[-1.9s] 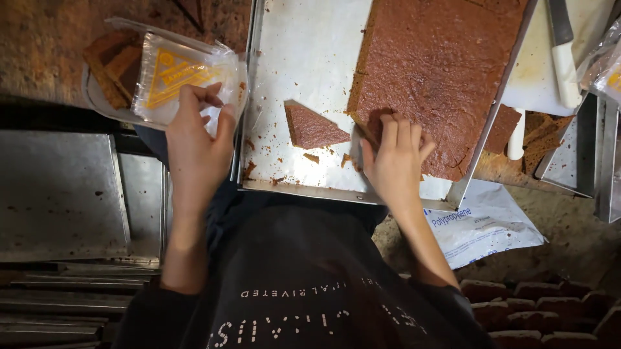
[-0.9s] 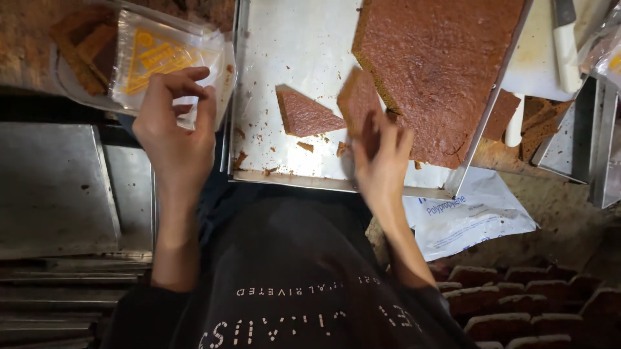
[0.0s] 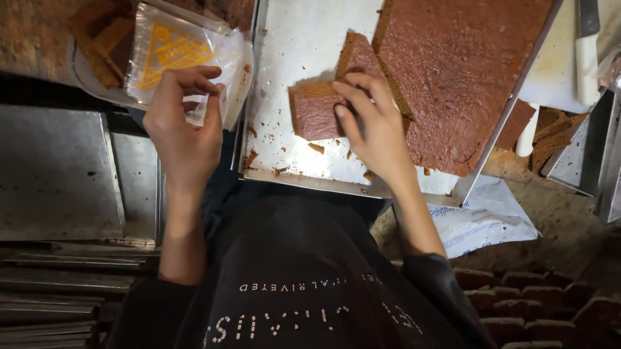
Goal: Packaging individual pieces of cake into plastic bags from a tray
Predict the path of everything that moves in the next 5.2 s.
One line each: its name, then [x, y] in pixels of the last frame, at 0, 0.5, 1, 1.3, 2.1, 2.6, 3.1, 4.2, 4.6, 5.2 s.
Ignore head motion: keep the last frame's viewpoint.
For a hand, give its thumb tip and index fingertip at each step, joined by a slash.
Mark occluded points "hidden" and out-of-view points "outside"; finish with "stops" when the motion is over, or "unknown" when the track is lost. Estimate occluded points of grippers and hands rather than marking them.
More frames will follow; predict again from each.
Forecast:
triangular brown cake piece: [315, 118] [285, 140] [591, 177] [574, 57] [566, 67] stops
triangular brown cake piece: [318, 91] [290, 124] [598, 166] [586, 133] [557, 49] stops
brown cake wedge: [358, 58] [358, 58] [358, 58] [358, 58] [358, 58] [358, 58] [358, 58] [355, 88] [333, 79] [272, 108]
brown cake wedge: hidden hidden hidden hidden [402, 84] [376, 110] [319, 127] hidden hidden hidden
clear plastic bag with yellow logo: [180, 58] [189, 65] [195, 66] [197, 67] [189, 67] [184, 67] [250, 67] hidden hidden hidden
clear plastic bag with yellow logo: hidden hidden hidden hidden hidden hidden [179, 78] [180, 60] [175, 66] [167, 71]
left hand: [210, 91]/[209, 90] [201, 93]/[200, 98] [201, 84]/[188, 96] [188, 80]/[177, 91] [208, 93]/[215, 68] [207, 93]/[214, 65] [300, 100]/[332, 70] [211, 90]/[192, 91] [209, 100]/[199, 115] [233, 90]/[262, 43]
right hand: [341, 105]/[337, 85] [289, 162]/[268, 137] [570, 170]/[611, 172] [562, 54]/[614, 37] [387, 102]/[417, 74] [365, 129]/[383, 108] [320, 145]/[321, 138] [375, 96]/[390, 82] [354, 104]/[348, 77] [289, 145]/[271, 124]

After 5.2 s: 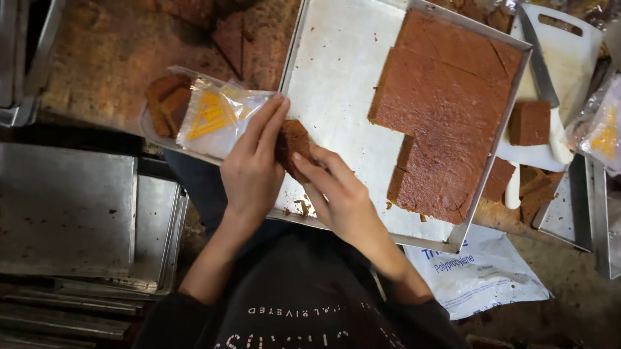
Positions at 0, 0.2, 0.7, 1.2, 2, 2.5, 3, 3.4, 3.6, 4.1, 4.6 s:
brown cake wedge: [294, 147] [322, 146] [340, 141] hidden hidden hidden hidden hidden hidden hidden hidden
triangular brown cake piece: hidden hidden hidden [417, 38] [323, 35] [311, 83] [307, 154] [317, 153] [337, 144] [296, 150] [307, 153]
triangular brown cake piece: hidden hidden hidden hidden hidden [368, 55] [340, 103] [349, 112] stops
triangular brown cake piece: hidden hidden hidden hidden hidden [360, 68] [349, 88] [341, 103] stops
clear plastic bag with yellow logo: [228, 116] [256, 99] [341, 139] hidden hidden hidden hidden hidden hidden hidden hidden
left hand: [265, 134]/[291, 101] [284, 142]/[311, 103] [369, 208]/[401, 202] [354, 207]/[359, 188] [340, 207]/[330, 204] [326, 217]/[322, 214] [227, 120]/[217, 130] [254, 121]/[232, 145] [234, 137]/[230, 132] [237, 141]/[255, 112] [252, 146]/[267, 118]
right hand: [305, 176]/[292, 159] [336, 166]/[323, 146] [363, 137]/[395, 121] [510, 35]/[551, 19] [360, 19]/[390, 1] [331, 124]/[330, 111] [308, 148]/[312, 125] [281, 186]/[295, 153] [328, 162]/[350, 145] [287, 186]/[283, 159] [318, 174]/[330, 149]

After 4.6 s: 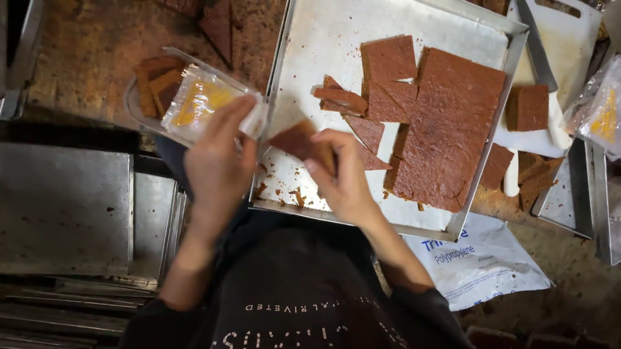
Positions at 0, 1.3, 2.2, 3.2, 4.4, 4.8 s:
triangular brown cake piece: [342, 99] [322, 107] hidden hidden hidden hidden
triangular brown cake piece: [331, 85] [331, 85] [331, 85] [279, 117] hidden hidden
triangular brown cake piece: [383, 107] [383, 107] [383, 107] [383, 107] [390, 87] [273, 119]
left hand: [242, 136]/[256, 105] [226, 122]/[220, 119] [258, 122]/[235, 140] [228, 129]/[241, 112] [225, 124]/[219, 121] [241, 125]/[246, 98]
right hand: [311, 163]/[322, 137] [318, 120]/[341, 100] [328, 88]/[359, 40] [300, 135]/[298, 120] [389, 86]/[416, 83] [273, 136]/[288, 121]

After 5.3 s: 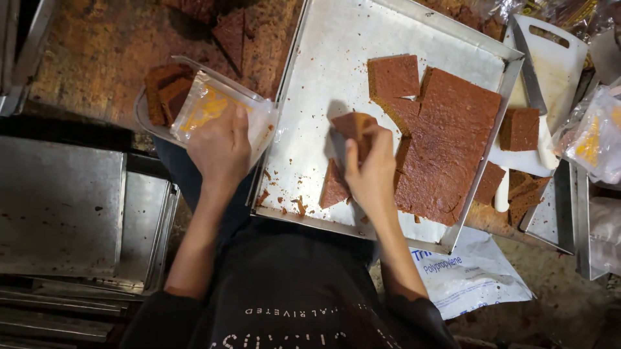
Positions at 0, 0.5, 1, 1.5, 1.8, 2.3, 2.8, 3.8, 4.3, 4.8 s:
triangular brown cake piece: [367, 139] [367, 139] [367, 139] [367, 139] [359, 97] [346, 107] [346, 107] [341, 96] [256, 132] [379, 106]
triangular brown cake piece: [354, 130] [272, 132] [376, 100] hidden hidden hidden hidden hidden hidden hidden
triangular brown cake piece: [384, 83] [384, 83] [387, 80] [390, 78] [373, 76] [275, 127] [290, 126] hidden hidden hidden
triangular brown cake piece: [403, 69] [403, 69] [403, 69] [404, 62] [366, 65] [356, 76] stops
clear plastic bag with yellow logo: [219, 111] [218, 108] [371, 98] hidden hidden hidden hidden hidden hidden hidden
clear plastic bag with yellow logo: hidden hidden [218, 111] [221, 113] [222, 109] [203, 100] [212, 99] hidden hidden hidden
clear plastic bag with yellow logo: hidden hidden hidden hidden hidden hidden hidden [217, 111] [205, 100] [379, 99]
left hand: [243, 108]/[237, 133] [243, 139]/[251, 103] [320, 179]/[324, 166] [236, 123]/[233, 138] [238, 132]/[226, 133] [243, 131]/[255, 93] [255, 128]/[268, 90] [244, 135]/[230, 132] [229, 140]/[231, 87] [328, 184]/[341, 177]
right hand: [354, 141]/[368, 132] [278, 155]/[283, 134] [402, 103]/[405, 82] [370, 92]/[390, 76] [376, 91]/[388, 68] [275, 163]/[276, 122] [311, 154]/[301, 143] [335, 108]/[349, 90] [284, 151]/[279, 152] [393, 90]/[394, 96]

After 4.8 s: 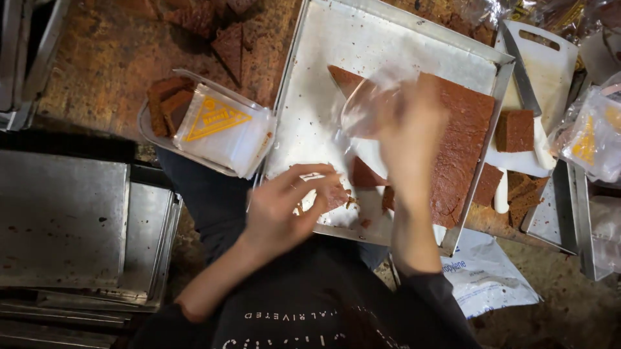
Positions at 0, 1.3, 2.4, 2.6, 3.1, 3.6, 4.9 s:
small triangular cake piece: [334, 195] [334, 195] [331, 193] [332, 173] [324, 139] hidden hidden
triangular brown cake piece: [380, 128] [380, 128] [380, 128] [380, 128] [380, 128] [380, 128] [321, 153]
triangular brown cake piece: [345, 80] [368, 102] hidden hidden hidden hidden hidden
clear plastic bag with yellow logo: hidden hidden [224, 121] [221, 122] [221, 121] [223, 123] [313, 147]
left hand: [327, 187]/[339, 180] [242, 160]/[240, 151] [269, 137]/[239, 155] [233, 142]/[231, 136] [250, 135]/[236, 126] [235, 141]/[227, 135] [324, 200]/[354, 176]
right hand: [386, 96]/[388, 101] [387, 132]/[395, 119] [320, 177]/[344, 167] [323, 177]/[332, 162] [350, 147]/[341, 135] [355, 188]/[346, 182] [342, 156]/[327, 132]

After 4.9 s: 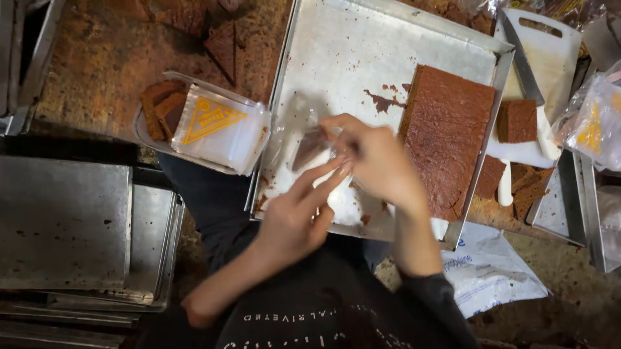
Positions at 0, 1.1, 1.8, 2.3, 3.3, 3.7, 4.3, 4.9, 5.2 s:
triangular brown cake piece: [442, 82] [461, 86] [295, 134] hidden hidden hidden hidden hidden hidden
triangular brown cake piece: [425, 94] [425, 94] [425, 94] [358, 108] [306, 117] [257, 150] [322, 140] hidden hidden
clear plastic bag with yellow logo: [219, 126] [219, 118] [302, 128] hidden hidden hidden hidden hidden hidden
clear plastic bag with yellow logo: hidden hidden [219, 126] [220, 123] [216, 120] [203, 105] [316, 140] hidden hidden
left hand: [320, 196]/[348, 170] [230, 143]/[225, 134] [326, 201]/[358, 182] [264, 131]/[234, 157] [233, 136]/[223, 137] [233, 141]/[247, 104] [336, 204]/[367, 177] [361, 219]/[359, 195] [363, 216]/[357, 194]
right hand: [339, 151]/[323, 128] [453, 100]/[471, 104] [325, 147]/[323, 118] [352, 104]/[386, 98] [326, 140]/[330, 114] [269, 171]/[260, 166] [340, 159]/[333, 133] [422, 180]/[462, 183] [427, 174]/[465, 180]

